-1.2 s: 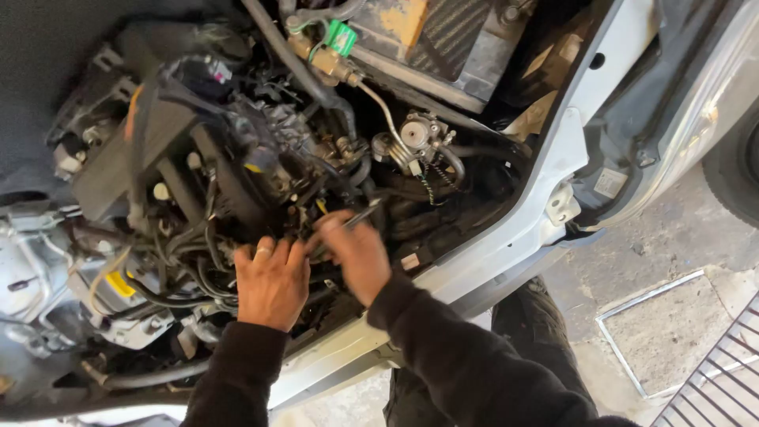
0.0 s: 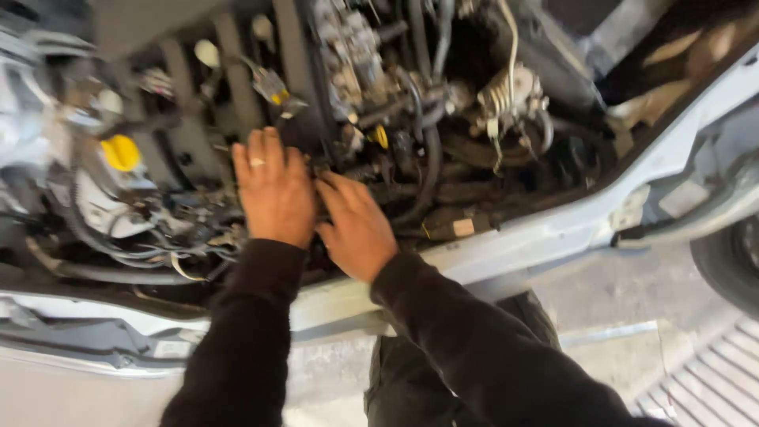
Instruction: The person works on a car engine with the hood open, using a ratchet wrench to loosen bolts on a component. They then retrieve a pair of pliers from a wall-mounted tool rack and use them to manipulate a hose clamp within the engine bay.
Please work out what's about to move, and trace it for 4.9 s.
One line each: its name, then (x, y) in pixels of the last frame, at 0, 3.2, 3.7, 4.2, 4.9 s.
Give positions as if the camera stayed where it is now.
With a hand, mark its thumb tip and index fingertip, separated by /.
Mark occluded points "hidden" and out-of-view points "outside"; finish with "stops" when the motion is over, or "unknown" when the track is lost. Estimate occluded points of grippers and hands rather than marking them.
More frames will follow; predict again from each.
left hand: (301, 172)/(287, 151) outside outside outside outside

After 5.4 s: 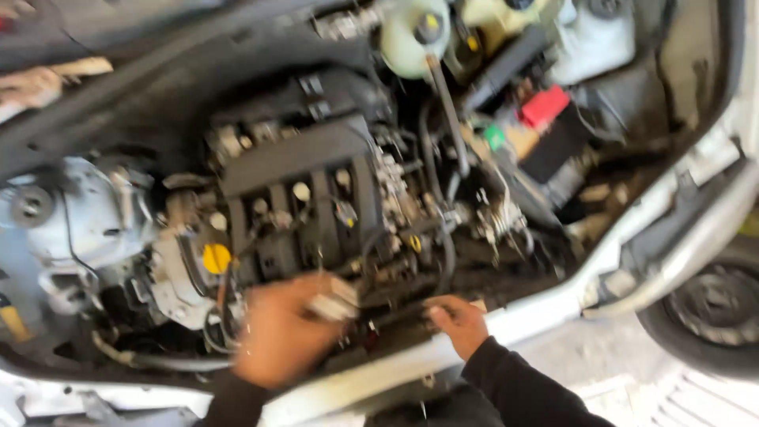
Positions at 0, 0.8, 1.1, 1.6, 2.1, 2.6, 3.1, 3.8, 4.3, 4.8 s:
orange-handled ratchet wrench: (318, 304) outside outside (483, 334) (411, 246) hidden hidden (414, 241) (433, 240) (414, 252)
left hand: (332, 314)/(332, 284) outside outside (516, 339)/(485, 333) (420, 253)/(422, 245) (438, 248)/(435, 241) (439, 255)/(437, 242) (421, 259)/(416, 254) (473, 241)/(471, 238) (433, 255)/(435, 248)
right hand: (434, 313)/(433, 304) (529, 400)/(508, 387) (583, 403)/(563, 400) (493, 314)/(485, 320) (414, 244)/(410, 248) (411, 245)/(404, 246) (424, 240)/(413, 239) (421, 242)/(415, 245) (421, 239)/(412, 252) (416, 244)/(414, 251)

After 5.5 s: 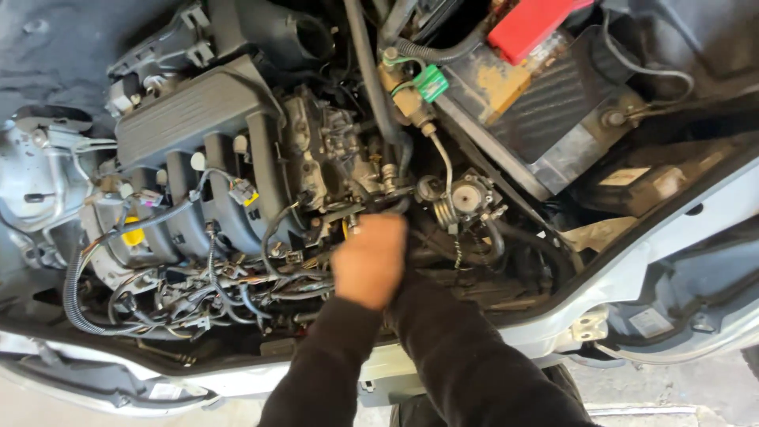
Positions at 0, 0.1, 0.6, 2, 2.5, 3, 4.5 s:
orange-handled ratchet wrench: (346, 236) (346, 236) (345, 238) (334, 235) (349, 237) (343, 241) (265, 292)
left hand: (382, 234)/(383, 223) (372, 230)/(375, 221) (371, 235)/(362, 224) (328, 232)/(326, 231) (348, 224)/(345, 222) (321, 242)/(317, 235) (225, 296)/(242, 285)
right hand: (364, 221)/(361, 233) (363, 222)/(361, 233) (363, 222)/(359, 235) (368, 228)/(363, 237) (372, 222)/(368, 230) (369, 217)/(365, 225) (380, 209)/(377, 215)

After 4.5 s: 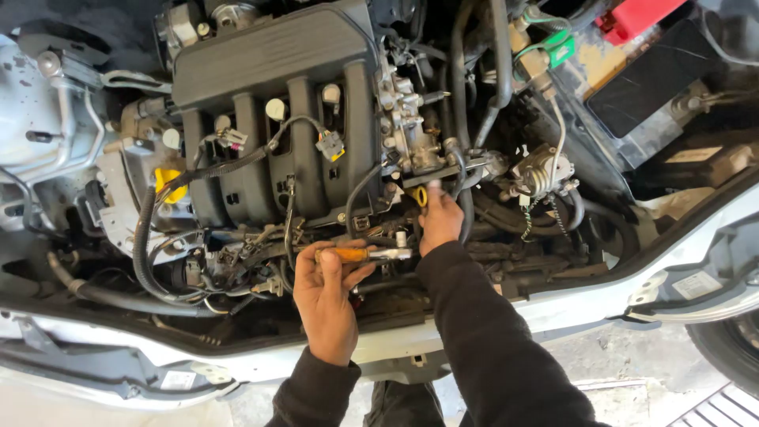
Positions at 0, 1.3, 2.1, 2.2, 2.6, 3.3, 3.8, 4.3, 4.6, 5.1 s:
orange-handled ratchet wrench: (365, 254) (395, 285) (399, 289) (400, 289) (403, 289) (404, 290) (405, 289) (408, 288) (408, 289) (406, 270)
left hand: (326, 256)/(335, 248) (355, 283)/(363, 272) (358, 288)/(365, 275) (359, 287)/(365, 276) (362, 288)/(368, 276) (362, 289)/(368, 276) (364, 288)/(372, 275) (367, 288)/(373, 275) (367, 288)/(373, 276) (368, 267)/(371, 258)

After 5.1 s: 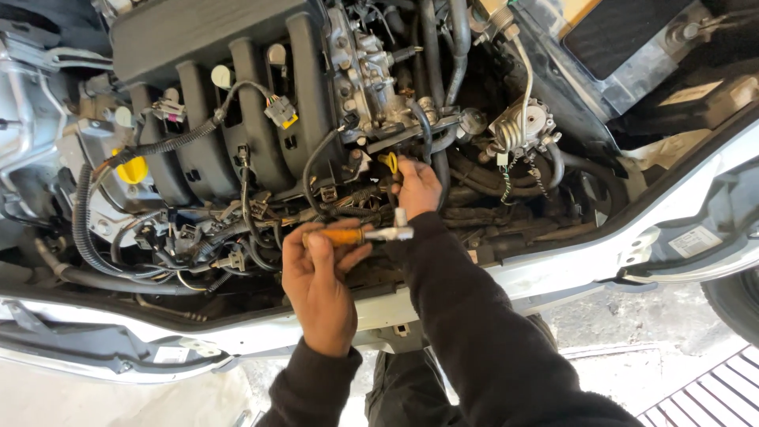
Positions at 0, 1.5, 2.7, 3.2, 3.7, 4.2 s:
orange-handled ratchet wrench: (359, 236) (389, 150) (446, 143) (412, 139) (373, 161) (405, 160)
left hand: (314, 235)/(322, 225) (401, 137)/(386, 142) outside (442, 77)/(434, 70) (375, 159)/(359, 163) (431, 150)/(425, 141)
right hand: (403, 159)/(405, 164) (408, 155)/(402, 163) (393, 155)/(384, 160) (396, 154)/(389, 158) (390, 160)/(383, 159) (399, 169)/(391, 181)

